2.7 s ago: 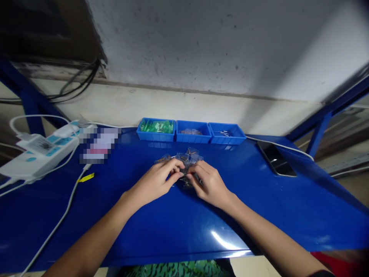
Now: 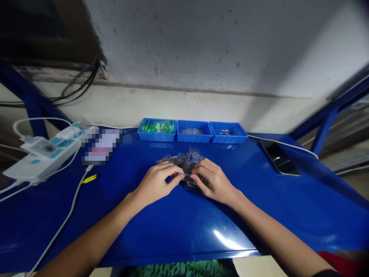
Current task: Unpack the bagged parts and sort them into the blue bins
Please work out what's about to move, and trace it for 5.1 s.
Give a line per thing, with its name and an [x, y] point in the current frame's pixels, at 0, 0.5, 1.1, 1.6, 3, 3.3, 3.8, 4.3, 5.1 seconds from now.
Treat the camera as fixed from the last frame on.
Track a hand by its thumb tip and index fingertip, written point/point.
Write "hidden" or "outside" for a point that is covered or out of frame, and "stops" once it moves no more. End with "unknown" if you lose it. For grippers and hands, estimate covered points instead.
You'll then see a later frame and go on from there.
thin metal pin: [187, 175] [237, 126] hidden hidden hidden hidden hidden hidden hidden
thin metal pin: [171, 185] [171, 185] [182, 178] [184, 175] hidden hidden hidden hidden hidden
small clear bag of parts: hidden hidden hidden hidden hidden [159, 162] [170, 159] [181, 170] [182, 171]
left hand: [181, 176]/[183, 177] [167, 185]/[169, 182] [176, 175]/[182, 175] [178, 173]/[180, 175] [168, 164]/[173, 163] [158, 162]/[159, 157] [169, 166]/[169, 156] [181, 173]/[179, 177] [178, 168]/[178, 172]
right hand: [193, 177]/[191, 176] [238, 139]/[239, 137] [188, 181]/[184, 177] [190, 178]/[188, 178] [199, 165]/[197, 160] [198, 166]/[196, 163] [186, 164]/[184, 160] [184, 171]/[185, 178] [190, 165]/[189, 171]

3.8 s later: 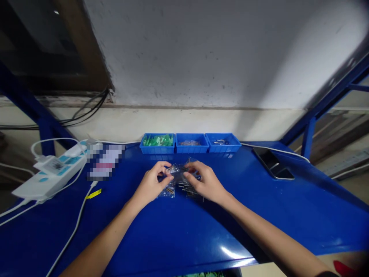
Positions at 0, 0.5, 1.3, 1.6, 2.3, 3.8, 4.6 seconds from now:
small clear bag of parts: [172, 170] [183, 180] [183, 180] [186, 182] [184, 180] stops
left hand: [171, 177]/[171, 168] [183, 182]/[181, 187] [180, 178]/[180, 182] [182, 180]/[182, 183] [183, 180]/[182, 184] [182, 181]/[179, 187] [179, 183]/[178, 187]
right hand: [187, 174]/[185, 170] [185, 181]/[187, 187] [190, 174]/[190, 180] [190, 175]/[193, 182] [186, 181]/[186, 176] [189, 177]/[189, 183] [189, 181]/[190, 178]

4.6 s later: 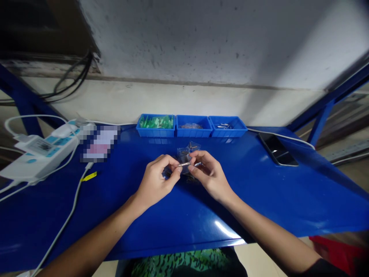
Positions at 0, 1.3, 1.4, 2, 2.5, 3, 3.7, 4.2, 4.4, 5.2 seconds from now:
small clear bag of parts: [184, 162] [227, 122] [268, 105] hidden hidden hidden hidden hidden hidden hidden
small clear bag of parts: hidden [171, 161] [171, 161] [169, 160] [184, 160] [178, 164] [239, 102] hidden hidden hidden
small clear bag of parts: hidden [157, 174] [157, 174] [157, 174] hidden hidden [156, 173] [174, 161] [178, 158] [178, 160]
left hand: [179, 167]/[177, 172] [167, 160]/[167, 148] [164, 164]/[160, 151] [162, 155]/[161, 157] [178, 169]/[180, 168] [174, 160]/[175, 164] [159, 176]/[155, 167] [172, 162]/[169, 162] [175, 160]/[172, 160] [172, 160]/[173, 159]
right hand: [190, 166]/[191, 162] [229, 137]/[232, 137] [253, 123]/[261, 119] [189, 156]/[190, 159] [186, 156]/[187, 162] [182, 162]/[182, 165] [231, 114]/[233, 107] [187, 160]/[190, 164] [186, 159]/[189, 160] [186, 157]/[185, 163]

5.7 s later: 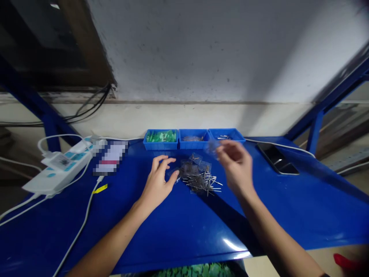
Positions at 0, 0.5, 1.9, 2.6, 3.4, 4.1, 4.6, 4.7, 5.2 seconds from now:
small clear bag of parts: hidden [174, 173] [174, 169] [183, 170] [184, 176] [183, 169] [195, 139] hidden hidden
left hand: [175, 172]/[174, 161] [170, 178]/[171, 171] [168, 169]/[173, 164] [175, 167]/[181, 167] [181, 176]/[180, 177] [175, 176]/[181, 180] [182, 178]/[185, 171] [187, 177]/[190, 168] [203, 185]/[207, 186]
right hand: [217, 151]/[220, 147] [202, 150]/[202, 144] [189, 169]/[187, 169] [191, 175]/[185, 174] [188, 176]/[187, 181] [187, 170]/[187, 171] [201, 153]/[197, 141] [199, 161]/[193, 149] [203, 158]/[199, 153]

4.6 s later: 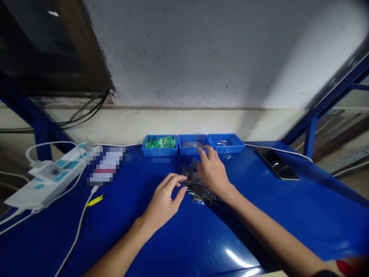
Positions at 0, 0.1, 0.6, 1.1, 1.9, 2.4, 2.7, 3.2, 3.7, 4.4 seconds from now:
small clear bag of parts: hidden hidden hidden hidden [199, 167] [198, 167] [201, 164] [189, 173] [187, 175] [191, 153]
left hand: [184, 186]/[187, 179] [189, 185]/[193, 175] [207, 193]/[211, 194] [191, 179]/[193, 180] outside [240, 236]/[232, 245] [214, 202]/[207, 205] [184, 172]/[187, 174] [181, 178]/[187, 180] [186, 146]/[185, 145]
right hand: [203, 159]/[198, 146] [201, 167]/[194, 154] [204, 164]/[200, 159] [198, 169]/[197, 166] [202, 168]/[202, 167] [201, 167]/[200, 167] [204, 166]/[202, 160] [199, 175]/[193, 179] [191, 174]/[186, 174] [209, 172]/[200, 163]

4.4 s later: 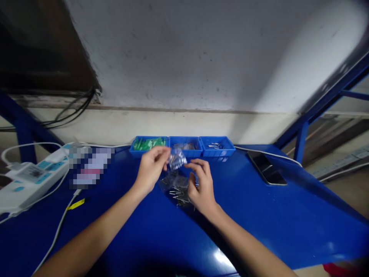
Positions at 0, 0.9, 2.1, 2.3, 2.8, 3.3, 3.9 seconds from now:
small clear bag of parts: [168, 182] [168, 182] [177, 180] [177, 181] stops
left hand: [172, 152]/[172, 151] [171, 175]/[171, 167] [176, 182]/[174, 175] [176, 182]/[175, 174] [175, 181]/[176, 179] [176, 184]/[177, 181] [175, 183]/[176, 191]
right hand: [194, 179]/[185, 169] [195, 178]/[192, 172] [183, 177]/[183, 184] [181, 181]/[184, 186] [179, 184]/[178, 186] [180, 183]/[182, 188] [180, 182]/[181, 189]

